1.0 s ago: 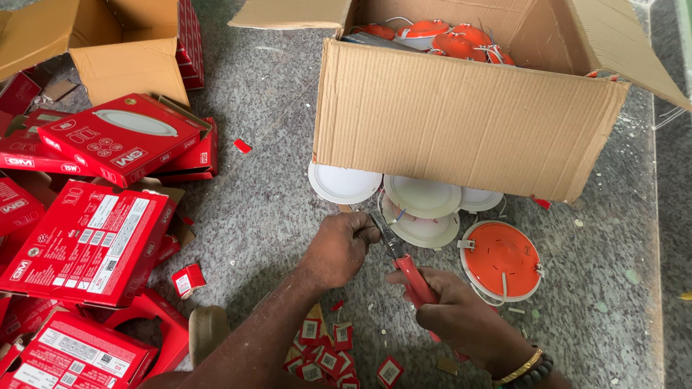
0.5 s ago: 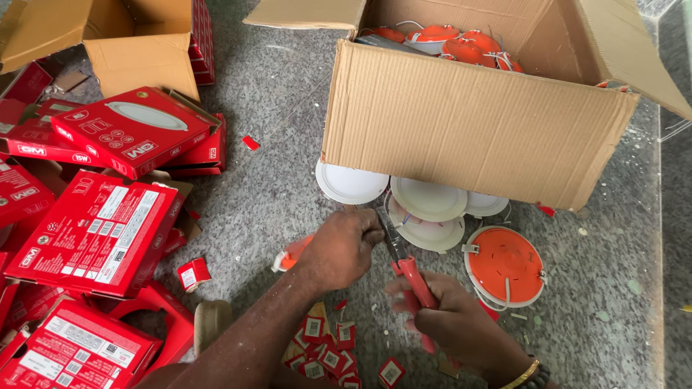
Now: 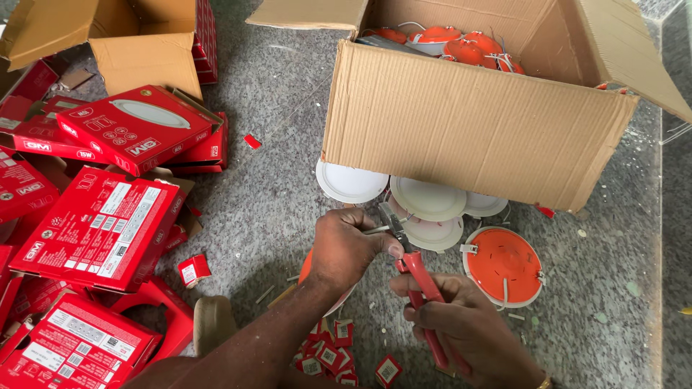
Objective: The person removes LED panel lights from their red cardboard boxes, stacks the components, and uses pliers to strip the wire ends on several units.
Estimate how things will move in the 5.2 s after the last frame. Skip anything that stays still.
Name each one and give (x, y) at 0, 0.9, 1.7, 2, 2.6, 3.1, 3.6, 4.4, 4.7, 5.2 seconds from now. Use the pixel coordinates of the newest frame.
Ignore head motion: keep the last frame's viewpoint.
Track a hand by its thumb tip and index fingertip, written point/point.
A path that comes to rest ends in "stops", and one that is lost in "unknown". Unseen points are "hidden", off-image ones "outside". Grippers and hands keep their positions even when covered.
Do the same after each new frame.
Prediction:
red-handled pliers: (415, 270) (452, 234) (433, 266) (423, 269) (424, 268) (446, 254) (427, 266) (455, 252) (445, 259) (426, 271)
round orange-backed LED panel light: (322, 281) (351, 300) (343, 275) (342, 276) (346, 293) (340, 267) (338, 266) (353, 287) (364, 296) (339, 276)
left hand: (399, 247)/(386, 244) (396, 248)/(393, 259) (388, 227)/(390, 234) (391, 235)/(390, 238) (413, 245)/(381, 239) (383, 215)/(386, 227) (387, 229)/(390, 242) (403, 225)/(362, 240) (393, 247)/(382, 250) (384, 237)/(392, 246)
right hand: (417, 315)/(399, 289) (437, 251)/(426, 250) (442, 310)/(421, 284) (430, 313)/(420, 306) (419, 307)/(414, 296) (444, 296)/(429, 269) (436, 313)/(419, 286) (440, 280)/(431, 262) (447, 291)/(430, 268) (439, 313)/(421, 289)

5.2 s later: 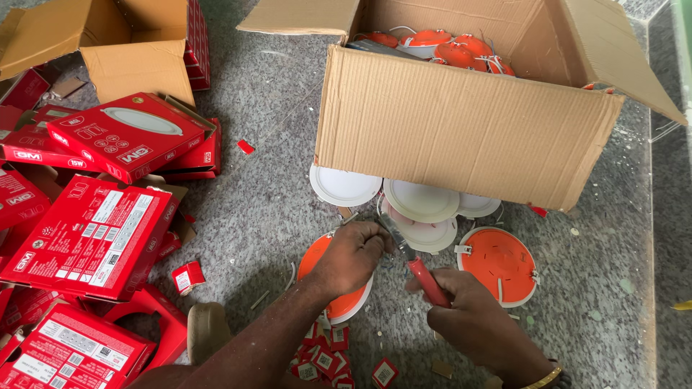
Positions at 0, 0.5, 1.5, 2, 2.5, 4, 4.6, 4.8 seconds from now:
red-handled pliers: (419, 272) (420, 268) (424, 266) (430, 266) (516, 247) (469, 247) (406, 231) (411, 238)
round orange-backed LED panel light: (334, 279) (336, 277) (351, 292) outside (464, 35) stops
round orange-backed LED panel light: (422, 199) (422, 199) (422, 199) (422, 199) (430, 196) (385, 236) stops
round orange-backed LED panel light: (423, 230) (423, 230) (423, 230) (423, 230) (423, 230) (382, 269) (378, 301) (379, 292)
left hand: (378, 240)/(386, 249) (380, 236)/(383, 253) (399, 227)/(392, 233) (511, 23)/outside (419, 228)/(406, 186) (351, 260)/(348, 242) (375, 238)/(371, 243) (371, 225)/(373, 229)
right hand: (432, 315)/(415, 291) (429, 307)/(411, 288) (430, 298)/(421, 289) (444, 298)/(439, 294) (518, 276)/(509, 268) (463, 269)/(463, 269) (393, 263)/(394, 248) (391, 274)/(388, 261)

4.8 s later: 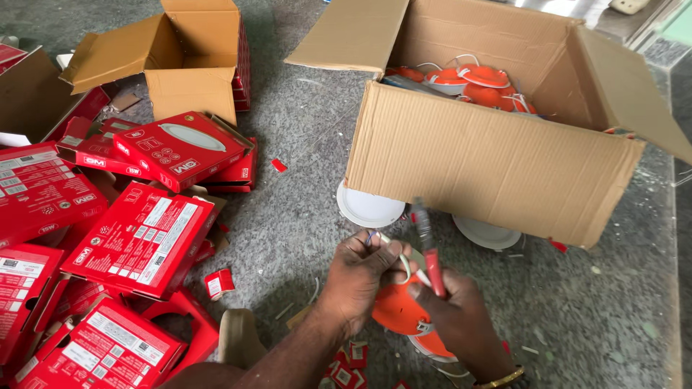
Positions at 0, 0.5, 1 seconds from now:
red-handled pliers: (431, 259) (434, 250) (463, 229)
round orange-backed LED panel light: (402, 306) (405, 304) (397, 321)
left hand: (395, 244)/(396, 248) (402, 243)/(411, 240) (429, 271)/(430, 269)
right hand: (412, 292)/(409, 280) (414, 269)/(424, 288) (438, 253)/(437, 258)

